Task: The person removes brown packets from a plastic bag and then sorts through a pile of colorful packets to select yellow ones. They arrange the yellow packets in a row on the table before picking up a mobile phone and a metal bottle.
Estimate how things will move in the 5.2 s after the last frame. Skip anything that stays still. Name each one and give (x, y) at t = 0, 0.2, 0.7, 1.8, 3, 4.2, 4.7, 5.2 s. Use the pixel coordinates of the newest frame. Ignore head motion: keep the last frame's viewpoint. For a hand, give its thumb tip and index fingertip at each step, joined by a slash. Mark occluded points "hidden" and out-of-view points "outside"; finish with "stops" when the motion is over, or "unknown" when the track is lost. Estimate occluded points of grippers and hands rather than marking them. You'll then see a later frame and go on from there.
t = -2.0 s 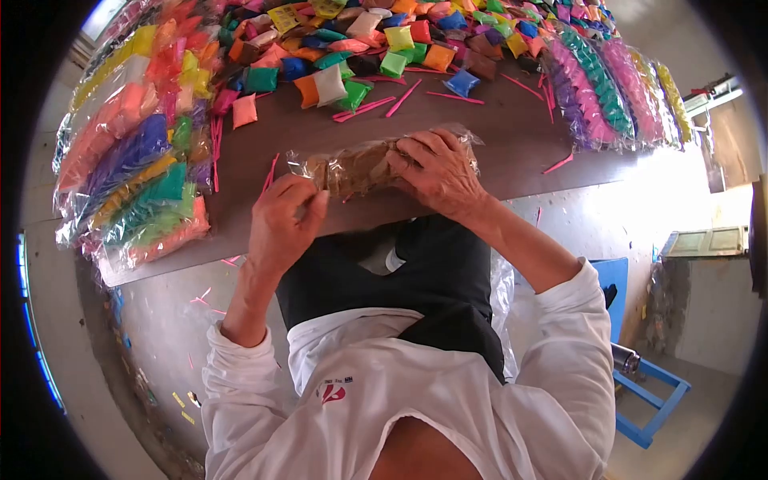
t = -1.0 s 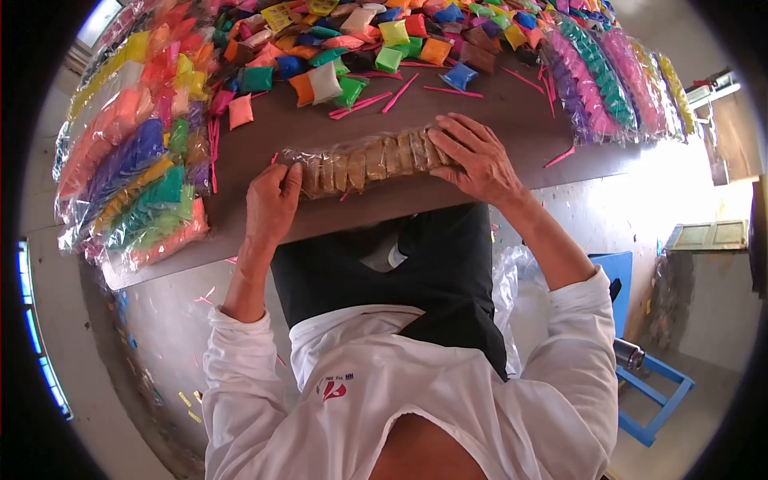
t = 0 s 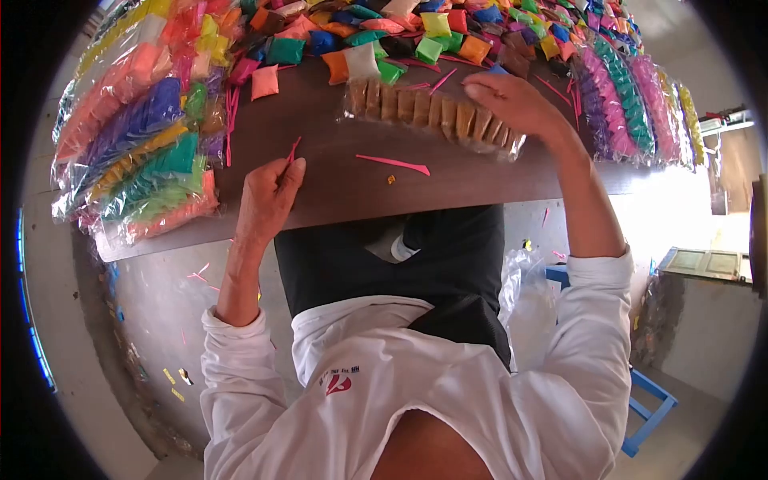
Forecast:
clear bag of brown packets: (432, 116) (429, 110) (429, 113) (429, 113) (437, 141) (433, 145) (431, 146) (460, 145)
pink plastic stick: (293, 151) (292, 143) (279, 150) (256, 123) stops
pink plastic stick: (394, 163) (394, 163) (361, 163) (366, 185) (263, 142) stops
left hand: (302, 162)/(286, 185) (304, 151)/(288, 172) (251, 140)/(264, 167) (261, 193)/(261, 212) (309, 152)/(305, 180) (327, 159)/(317, 170) (330, 158)/(324, 164) (360, 128)/(370, 138)
right hand: (465, 94)/(468, 88) (420, 131)/(421, 93) (371, 200)/(376, 161) (397, 186)/(400, 181) (404, 169)/(399, 129) (511, 145)/(514, 162) (511, 147)/(511, 161) (533, 158)/(530, 167)

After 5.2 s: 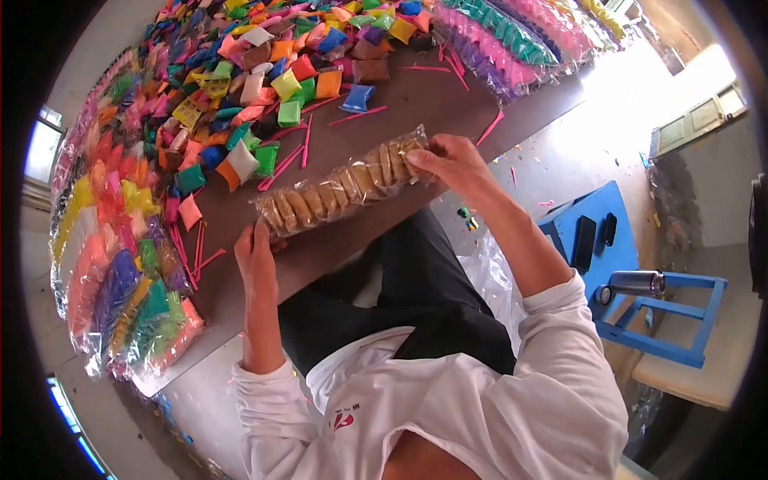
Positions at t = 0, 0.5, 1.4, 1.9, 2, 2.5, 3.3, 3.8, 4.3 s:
clear bag of brown packets: (342, 186) (417, 130) outside (525, 8) (528, 9) outside (524, 10) stops
left hand: (259, 221)/(273, 222) (294, 132)/(312, 137) outside (380, 71)/(385, 89) (351, 102)/(356, 121) (284, 174)/(299, 189) (322, 190)/(320, 198) (324, 197)/(319, 206) (321, 203)/(318, 210)
right hand: (411, 157)/(420, 163) (502, 129)/(503, 140) (580, 30)/(575, 41) (571, 40)/(566, 57) (579, 44)/(579, 60) (509, 4)/outside (441, 35)/(440, 33) (370, 143)/(367, 135) (371, 141)/(369, 135)

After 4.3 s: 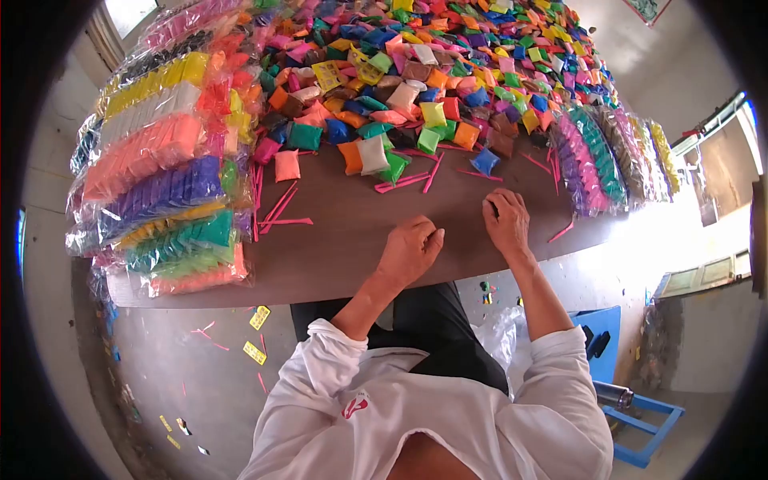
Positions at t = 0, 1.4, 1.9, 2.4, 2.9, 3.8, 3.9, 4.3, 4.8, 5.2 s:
dark yellow packet: (529, 120) (529, 120) (529, 120) (529, 120) (529, 120) (525, 120) (524, 120) (522, 120) (516, 148) (516, 148)
left hand: (441, 233)/(433, 236) (438, 242)/(437, 237) (440, 245)/(438, 241) (442, 246)/(438, 240) (322, 218)/(314, 223) stops
right hand: (489, 203)/(490, 198) (391, 161)/(392, 157) (394, 160)/(396, 155) (397, 159)/(397, 156) (404, 104)/(418, 84) (519, 126)/(526, 109) (527, 124)/(530, 115) (530, 125)/(528, 114) (505, 82)/(500, 76) (508, 73)/(504, 69)

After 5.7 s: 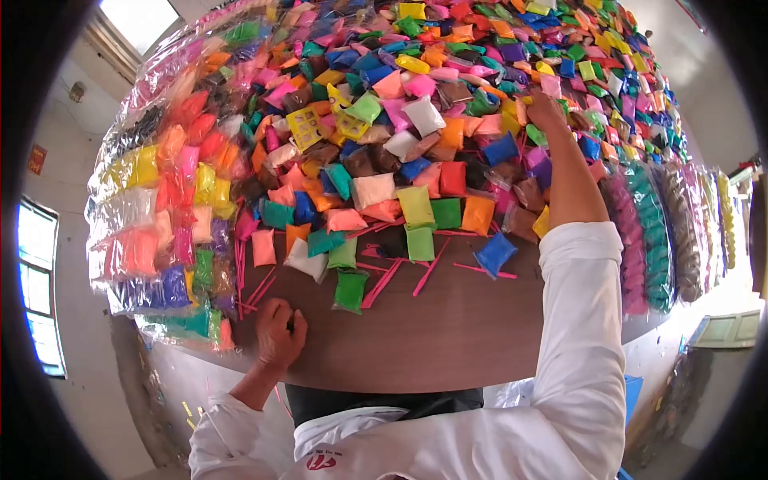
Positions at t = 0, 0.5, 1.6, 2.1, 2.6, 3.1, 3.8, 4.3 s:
bunch of yellow packets: (524, 106) (542, 105) (510, 112) (511, 115) (512, 110) (480, 280) (462, 318) (462, 318)
yellow packet: hidden hidden hidden hidden hidden (582, 164) (565, 150) (526, 309)
right hand: (527, 106)/(532, 93) (534, 103)/(552, 95) (509, 99)/(500, 98) (510, 125)/(512, 95) (506, 121)/(512, 100) (485, 301)/(484, 274) (562, 145)/(574, 133) (538, 291)/(537, 284)

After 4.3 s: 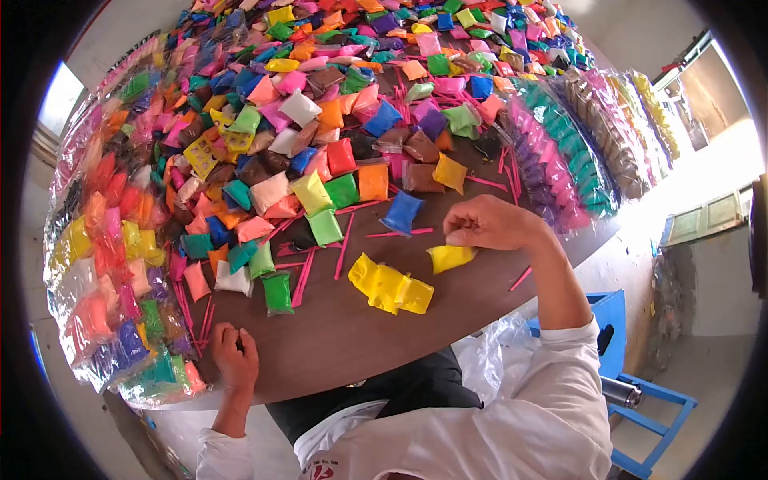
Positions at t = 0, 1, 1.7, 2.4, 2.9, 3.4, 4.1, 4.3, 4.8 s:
yellow packet: hidden (448, 65) (434, 200) (431, 230) (428, 251) stops
yellow packet: (282, 65) (282, 65) (282, 65) (276, 63) (319, 82) (407, 259) stops
right hand: (453, 234)/(453, 228) (447, 68)/(453, 57) (445, 210)/(430, 191) (280, 79)/(278, 71) (318, 72)/(329, 65) (353, 213)/(355, 196) (269, 120)/(265, 114) (360, 94)/(362, 94) (268, 114)/(273, 99)

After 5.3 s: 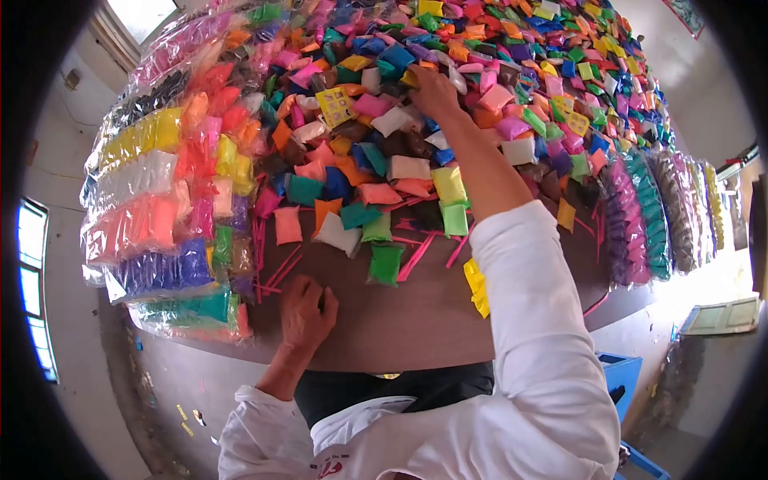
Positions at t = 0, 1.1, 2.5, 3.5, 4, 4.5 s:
yellow packet: (410, 78) (441, 319) stops
right hand: (409, 87)/(412, 67) (441, 309)/(440, 297) (453, 235)/(458, 206) (473, 121)/(473, 96) (397, 108)/(399, 87) (360, 154)/(364, 134)

